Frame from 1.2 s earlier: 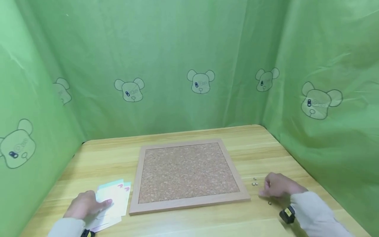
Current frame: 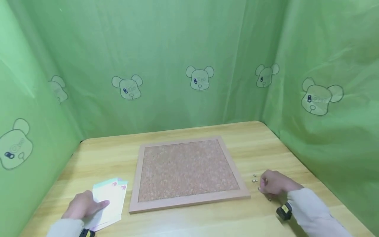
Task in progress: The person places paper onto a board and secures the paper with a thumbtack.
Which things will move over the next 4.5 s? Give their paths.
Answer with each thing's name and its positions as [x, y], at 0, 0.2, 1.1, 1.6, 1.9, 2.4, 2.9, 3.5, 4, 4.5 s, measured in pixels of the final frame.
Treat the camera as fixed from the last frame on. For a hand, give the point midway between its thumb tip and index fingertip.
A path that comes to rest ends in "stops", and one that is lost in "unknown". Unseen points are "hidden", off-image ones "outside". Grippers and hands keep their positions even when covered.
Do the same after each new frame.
white note paper with teal header: [105, 197] [104, 197] [102, 189] [107, 180] [109, 176] [119, 173] [126, 172] [132, 174] [137, 176] [141, 176]
small metal thumbtack: [259, 189] [259, 189] [256, 185] [261, 182] [261, 182] [257, 180] [254, 178] [247, 170] [239, 171] [231, 169]
left hand: [111, 202] [111, 202] [105, 190] [109, 181] [113, 177] [122, 172] [129, 172] [135, 172] [141, 173] [145, 174]
right hand: [270, 189] [269, 189] [267, 185] [271, 185] [269, 184] [265, 181] [262, 178] [255, 170] [247, 170] [239, 169]

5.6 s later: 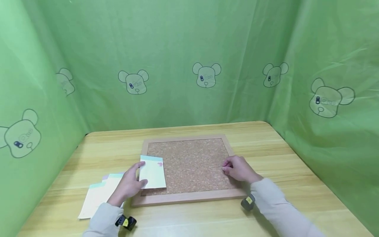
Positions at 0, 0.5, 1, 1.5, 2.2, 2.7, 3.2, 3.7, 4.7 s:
white note paper with teal header: [152, 172] [156, 174] [157, 179] [156, 179] stops
small metal thumbtack: [223, 168] [218, 168] [210, 169] [205, 169] [198, 169] [189, 170] [177, 169] [165, 167] [155, 167]
left hand: [156, 170] [160, 172] [161, 176] [160, 178] [160, 181] [160, 182] stops
right hand: [232, 168] [227, 168] [220, 168] [214, 170] [208, 170] [198, 171] [185, 170] [175, 168] [165, 167]

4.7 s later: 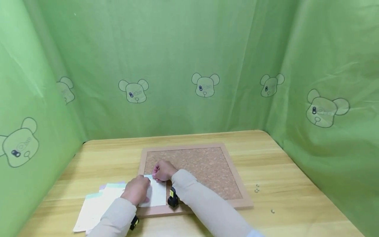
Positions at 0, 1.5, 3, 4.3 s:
left hand: [157, 193] [158, 193] [157, 193] [153, 174]
right hand: [163, 175] [166, 176] [167, 175] [188, 165]

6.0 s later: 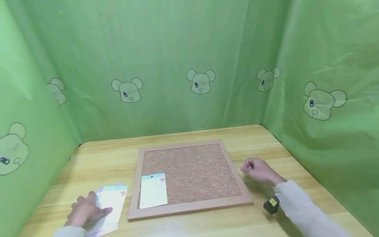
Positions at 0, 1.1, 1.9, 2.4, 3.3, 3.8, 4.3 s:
white note paper with teal header: [111, 203] [100, 201] [96, 199] [96, 198] [102, 191] [109, 189] [118, 186]
small metal thumbtack: [273, 207] [273, 207] [273, 207] [271, 203] [268, 197] [265, 192] [260, 188]
left hand: [114, 201] [106, 199] [104, 193] [102, 190] [106, 186] [113, 184] [122, 181]
right hand: [251, 170] [276, 197] [276, 197] [278, 203] [280, 197] [273, 190] [272, 188]

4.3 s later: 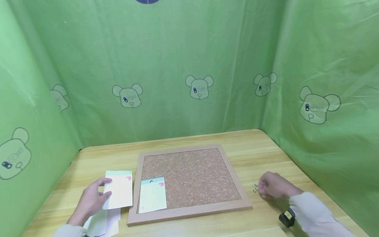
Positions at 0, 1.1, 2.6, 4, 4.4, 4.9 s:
white note paper with teal header: [118, 190] [132, 187] [151, 184] [165, 183] [170, 184] [175, 184]
small metal thumbtack: [259, 191] [244, 181] [229, 177] [220, 174] [217, 174] [213, 173]
left hand: [122, 185] [136, 182] [154, 181] [168, 179] [173, 180] [178, 181]
right hand: [271, 191] [253, 182] [237, 178] [229, 175] [226, 175] [223, 175]

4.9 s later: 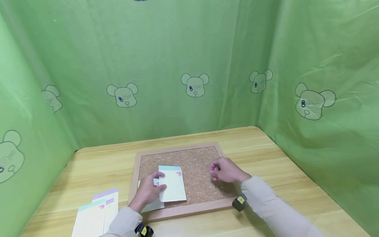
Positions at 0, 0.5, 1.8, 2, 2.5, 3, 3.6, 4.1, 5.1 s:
white note paper with teal header: [172, 184] [177, 185] [181, 190] stops
small metal thumbtack: [211, 171] [207, 171] [193, 173] [190, 174] [186, 173] [184, 173] [180, 174] [179, 173] [176, 174]
left hand: [175, 180] [180, 181] [185, 189] [184, 190] [184, 190] [185, 191] stops
right hand: [220, 173] [215, 172] [202, 175] [200, 175] [196, 174] [194, 175] [190, 175] stops

